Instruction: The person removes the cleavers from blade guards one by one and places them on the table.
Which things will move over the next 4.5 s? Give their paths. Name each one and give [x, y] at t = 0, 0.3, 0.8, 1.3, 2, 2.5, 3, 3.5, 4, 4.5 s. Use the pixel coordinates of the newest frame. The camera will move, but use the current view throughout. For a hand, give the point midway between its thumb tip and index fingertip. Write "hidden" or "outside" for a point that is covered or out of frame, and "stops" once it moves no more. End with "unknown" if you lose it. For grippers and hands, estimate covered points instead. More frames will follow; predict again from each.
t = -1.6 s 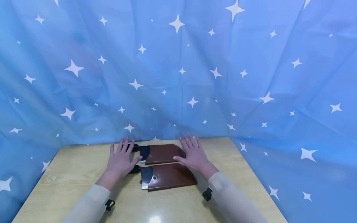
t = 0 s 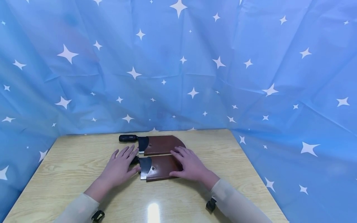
right hand: [174, 163] [172, 166] [168, 170] [165, 170] [164, 168] [164, 168] [165, 167] [167, 165] stops

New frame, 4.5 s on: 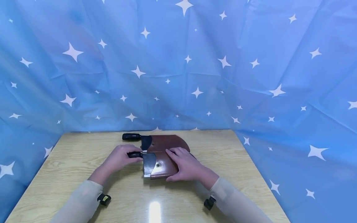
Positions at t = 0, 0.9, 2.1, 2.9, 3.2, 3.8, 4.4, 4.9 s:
brown leather blade guard: [171, 165] [173, 165] hidden [172, 164] [177, 163] [180, 163] stops

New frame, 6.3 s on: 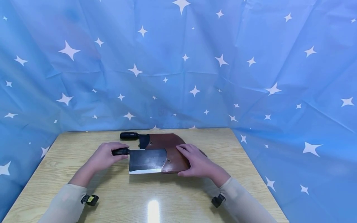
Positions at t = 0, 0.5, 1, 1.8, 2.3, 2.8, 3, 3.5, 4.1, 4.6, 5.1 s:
black-handled steel cleaver: [139, 159] [139, 159] [137, 160] [135, 161] [133, 162] [131, 162] [130, 163] [130, 165] stops
brown leather blade guard: [183, 161] [184, 161] [186, 162] [188, 162] [190, 162] [193, 162] [194, 162] [195, 164] [193, 166] stops
left hand: [132, 152] [131, 152] [130, 153] [127, 154] [125, 154] [123, 155] [122, 155] [122, 158] [122, 159] stops
right hand: [181, 160] [182, 160] [184, 160] [186, 161] [188, 161] [191, 161] unknown

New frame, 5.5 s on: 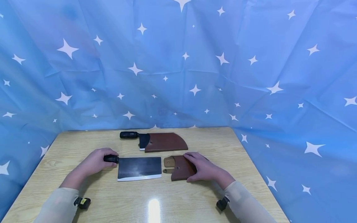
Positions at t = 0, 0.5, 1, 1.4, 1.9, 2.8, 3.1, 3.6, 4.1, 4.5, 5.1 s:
left hand: [122, 160] [121, 160] [127, 150] [137, 139] [143, 135] [143, 135] [143, 135] [142, 134] [143, 131] stops
right hand: [189, 167] [189, 167] [185, 157] [177, 147] [165, 143] [158, 144] [158, 143] [158, 142] [161, 139] stops

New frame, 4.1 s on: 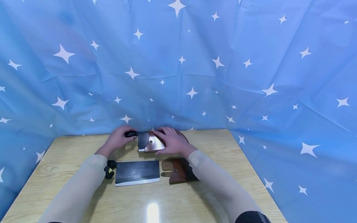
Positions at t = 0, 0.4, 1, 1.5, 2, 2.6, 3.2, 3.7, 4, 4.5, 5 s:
brown leather blade guard: [160, 142] [161, 142] [161, 142] [162, 142] [162, 142] [165, 142] [166, 143] stops
right hand: [158, 142] [159, 142] [159, 143] [160, 143] [160, 143] [163, 143] [166, 144] stops

